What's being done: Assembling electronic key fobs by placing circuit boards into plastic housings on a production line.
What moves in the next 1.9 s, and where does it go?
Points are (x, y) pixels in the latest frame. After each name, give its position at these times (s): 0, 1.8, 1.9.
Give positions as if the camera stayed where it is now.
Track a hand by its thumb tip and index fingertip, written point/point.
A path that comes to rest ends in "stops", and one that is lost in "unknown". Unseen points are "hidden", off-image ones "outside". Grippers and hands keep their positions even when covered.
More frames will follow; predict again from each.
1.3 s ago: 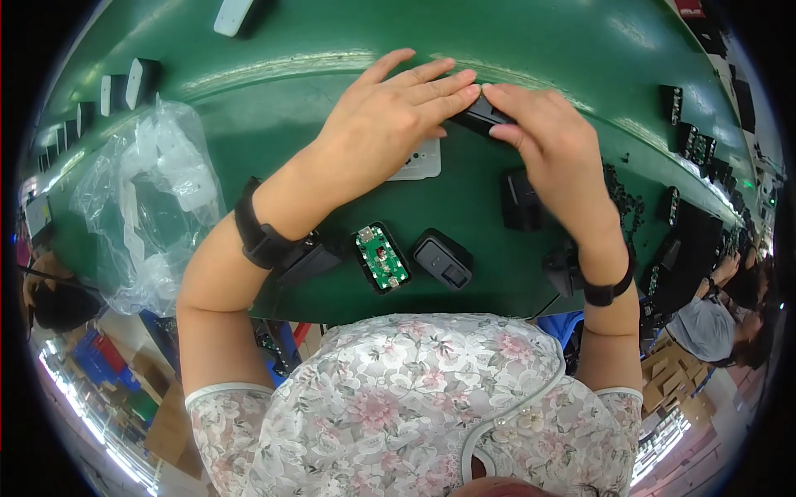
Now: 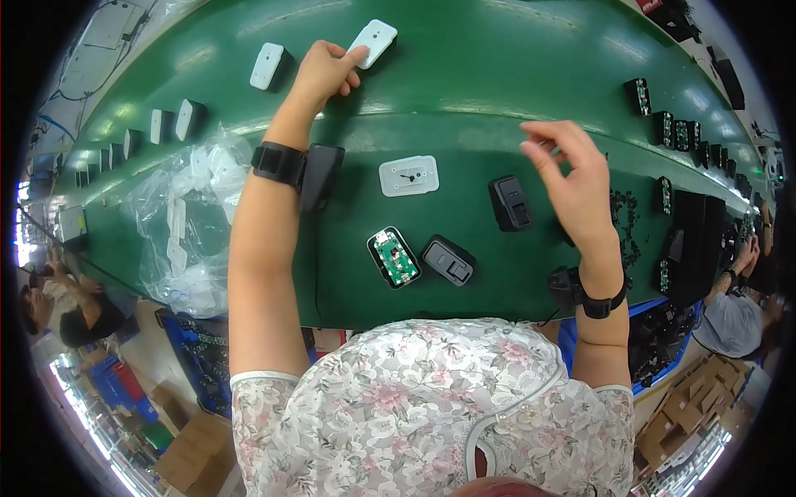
left hand: (366, 49)/(346, 57) (385, 180)/(403, 147) (385, 175)/(402, 142)
right hand: (533, 145)/(534, 127) (604, 198)/(615, 183) (603, 203)/(616, 183)

